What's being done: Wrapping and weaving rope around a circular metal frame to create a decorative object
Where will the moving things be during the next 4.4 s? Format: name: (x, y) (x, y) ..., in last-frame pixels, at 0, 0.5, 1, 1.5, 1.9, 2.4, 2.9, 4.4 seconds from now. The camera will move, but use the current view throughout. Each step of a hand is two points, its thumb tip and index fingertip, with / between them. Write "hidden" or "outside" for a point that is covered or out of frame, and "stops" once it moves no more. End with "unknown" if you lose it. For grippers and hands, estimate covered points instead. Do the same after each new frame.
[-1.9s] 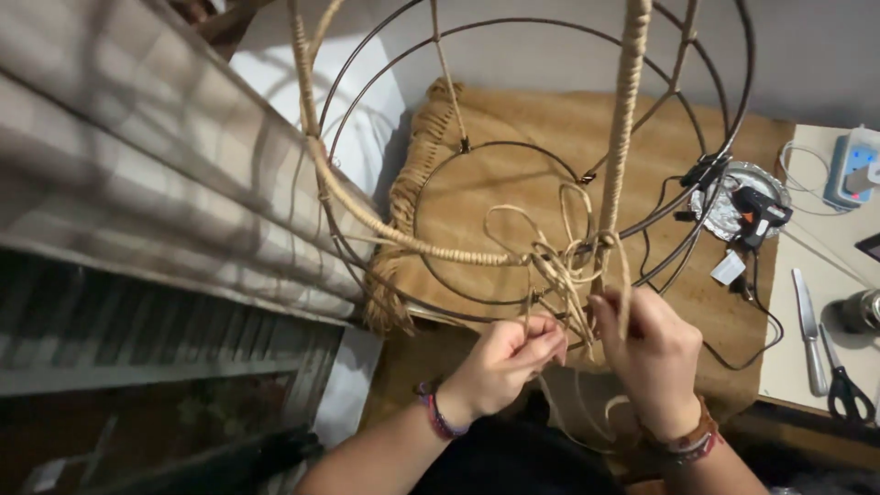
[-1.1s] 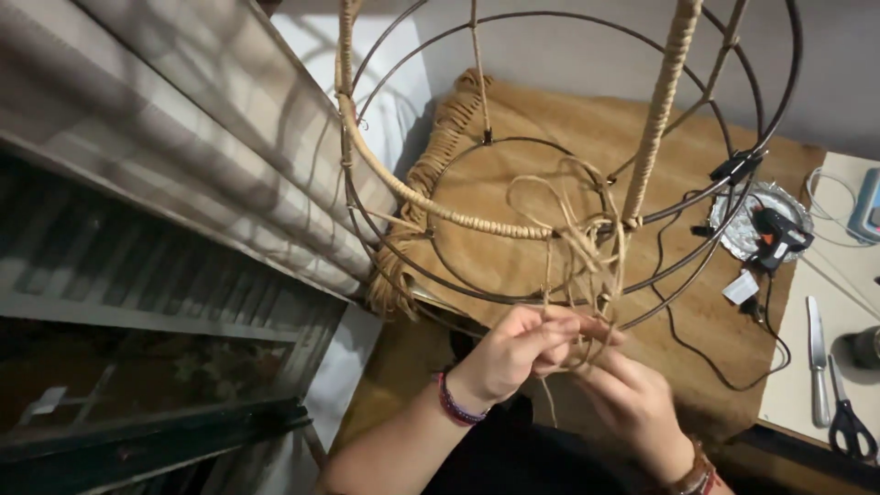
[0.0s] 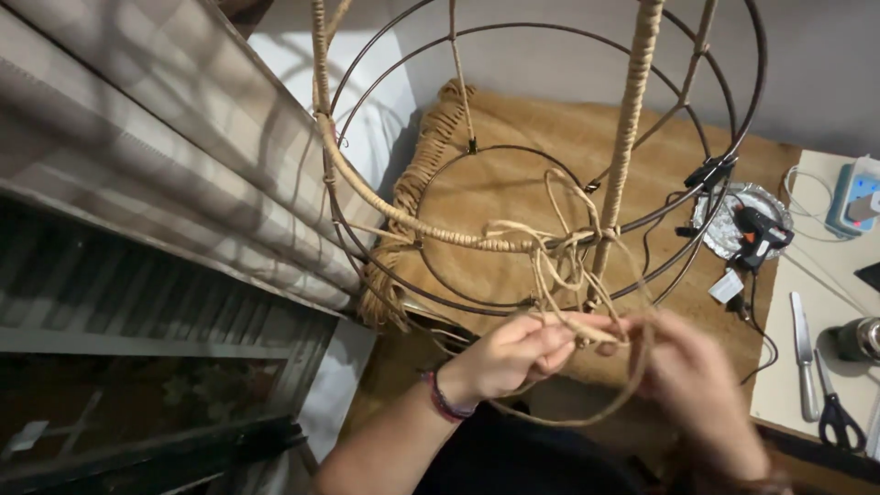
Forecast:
left hand: (567, 335)/(613, 326) (564, 331)/(608, 328) (542, 322)/(554, 353) (563, 337)/(585, 366) (591, 337)/(529, 341) (569, 337)/(561, 366) (563, 334)/(561, 379) (579, 355)/(570, 325)
right hand: (644, 343)/(608, 329) (614, 359)/(602, 375) (607, 392)/(598, 397) (642, 358)/(620, 341) (652, 345)/(591, 342) (603, 414)/(575, 350) (604, 389)/(594, 376) (609, 385)/(622, 382)

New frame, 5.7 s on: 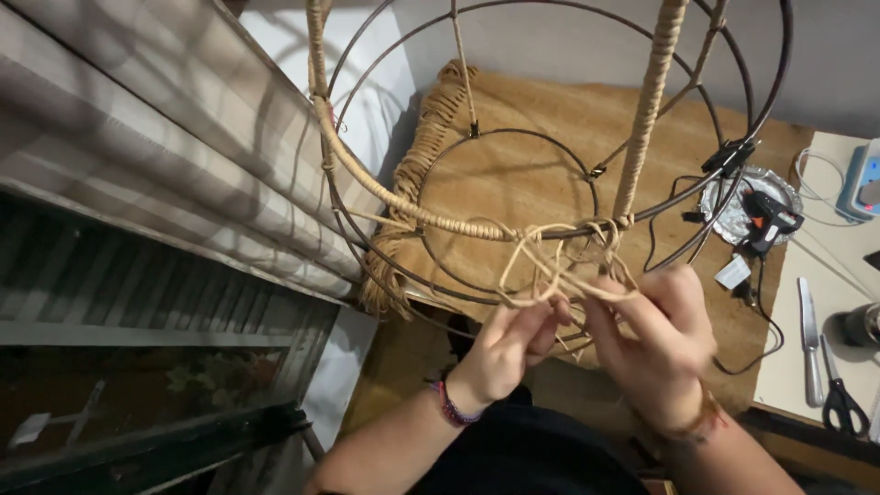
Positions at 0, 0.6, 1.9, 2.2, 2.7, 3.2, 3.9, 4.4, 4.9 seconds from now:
tan jute rope: (561, 272) (562, 268) (570, 280) (565, 277) (558, 272) (557, 273) (582, 285) (580, 278) (571, 283)
left hand: (545, 302)/(564, 324) (592, 333)/(551, 337) (567, 338)/(554, 357) (586, 334)/(578, 333) (575, 332)/(582, 331) (574, 338)/(561, 340) (559, 317)/(599, 312) (569, 330)/(571, 306) (545, 311)/(580, 378)
right hand: (588, 293)/(598, 290) (619, 367)/(599, 333) (609, 375)/(597, 345) (621, 368)/(614, 379) (617, 374)/(595, 372) (611, 326)/(610, 315) (646, 395)/(618, 372) (598, 387)/(568, 366) (593, 395)/(574, 382)

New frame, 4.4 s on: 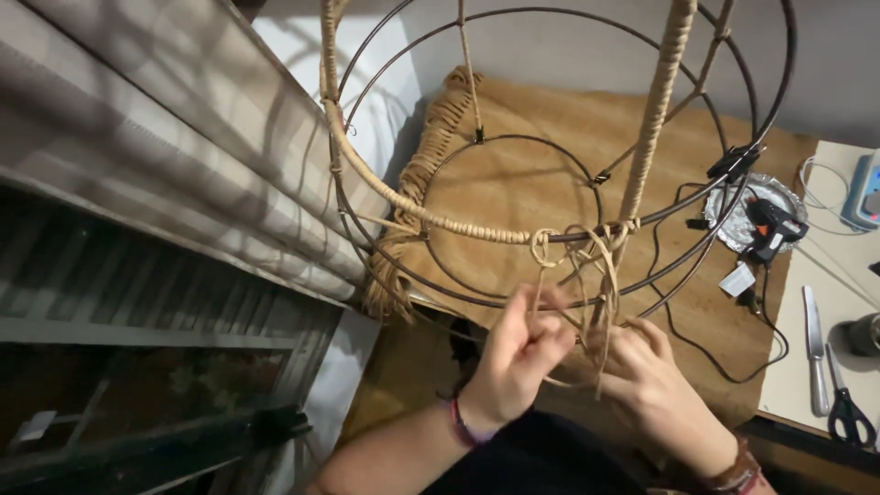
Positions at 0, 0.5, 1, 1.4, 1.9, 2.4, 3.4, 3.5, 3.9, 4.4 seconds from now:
tan jute rope: (584, 282) (575, 286) (574, 264) (572, 260) (576, 270) (568, 285) (542, 298) (543, 300) (549, 302) (560, 303)
left hand: (574, 333)/(576, 309) (550, 314)/(585, 380) (573, 326)/(572, 373) (591, 333)/(584, 343) (588, 331)/(604, 345) (577, 322)/(582, 324) (565, 321)/(566, 330) (557, 319)/(576, 318) (589, 341)/(569, 357) (585, 343)/(562, 357)
right hand: (601, 391)/(571, 369) (597, 399)/(578, 386) (598, 414)/(610, 417) (642, 400)/(620, 408) (617, 399)/(610, 395) (626, 371)/(638, 389) (630, 323)/(620, 334) (594, 341)/(585, 330) (625, 337)/(588, 312) (624, 351)/(594, 315)

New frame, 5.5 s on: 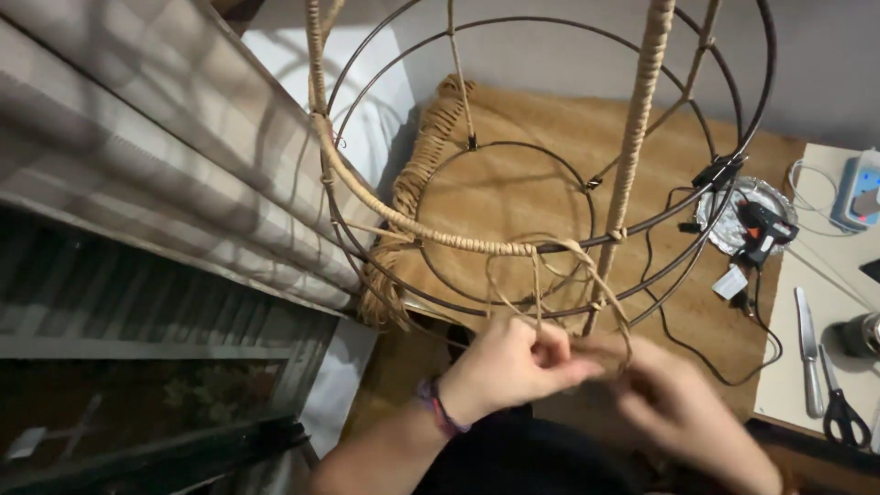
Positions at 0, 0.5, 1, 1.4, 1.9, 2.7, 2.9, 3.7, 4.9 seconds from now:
tan jute rope: (567, 292) (561, 294) (556, 290) (559, 291) (557, 287) (552, 280) (562, 298) (565, 300) (583, 313)
left hand: (595, 363)/(547, 372) (584, 347)/(552, 350) (580, 344)/(565, 349) (584, 345)/(572, 350) (567, 339)/(566, 351) (553, 334)/(553, 339) (547, 326)/(585, 333) (584, 355)/(557, 358) (587, 348)/(555, 371)
right hand: (614, 388)/(585, 358) (636, 362)/(595, 340) (614, 375)/(602, 367) (619, 375)/(604, 380) (607, 374)/(586, 361) (609, 282)/(616, 293) (606, 349)/(602, 347) (632, 365)/(596, 355) (604, 386)/(584, 346)

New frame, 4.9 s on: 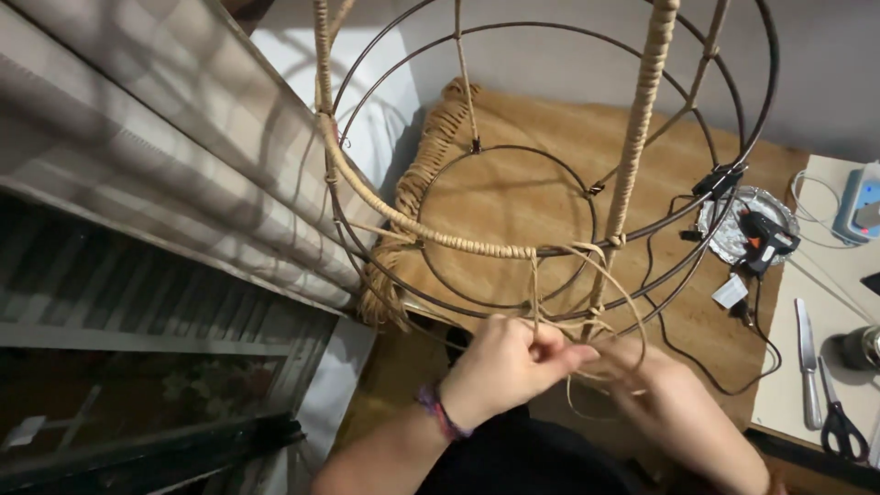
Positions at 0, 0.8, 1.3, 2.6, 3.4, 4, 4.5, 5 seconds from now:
tan jute rope: (584, 313) (580, 318) (580, 314) (567, 316) (581, 329) (575, 327) (548, 310) (557, 329)
left hand: (587, 347)/(555, 370) (573, 347)/(552, 317) (577, 338)/(557, 379) (580, 341)/(541, 364) (572, 357)/(529, 368) (577, 351)/(567, 363) (576, 342)/(562, 351) (539, 314)/(551, 334)
right hand: (603, 387)/(584, 347) (611, 299)/(587, 290) (622, 350)/(586, 323) (623, 360)/(601, 329) (706, 344)/(689, 339) (646, 336)/(598, 306) (649, 361)/(605, 331) (643, 373)/(594, 324)

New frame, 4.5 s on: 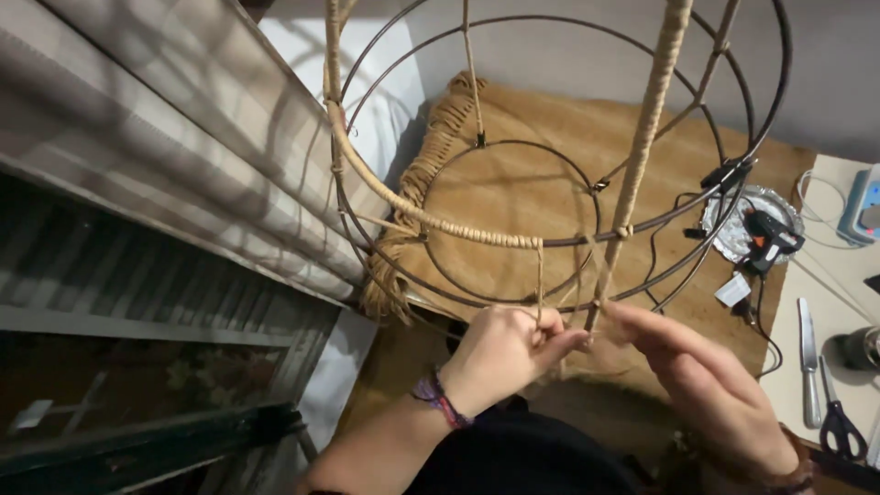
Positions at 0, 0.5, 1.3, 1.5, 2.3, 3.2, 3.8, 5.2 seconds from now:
tan jute rope: (557, 309) (567, 329) (567, 326) (575, 361) (573, 376) (540, 214) (561, 293) (553, 343)
left hand: (585, 342)/(570, 350) (550, 313)/(561, 333) (561, 317)/(603, 315) (584, 327)/(551, 370) (598, 348)/(564, 349) (589, 150)/(573, 137) (516, 269)/(548, 279) (577, 311)/(585, 354)
right hand: (659, 362)/(615, 332) (651, 375)/(602, 325) (581, 426)/(598, 430) (590, 392)/(569, 374) (682, 374)/(620, 319) (558, 219)/(561, 212) (571, 362)/(554, 379) (585, 423)/(580, 421)

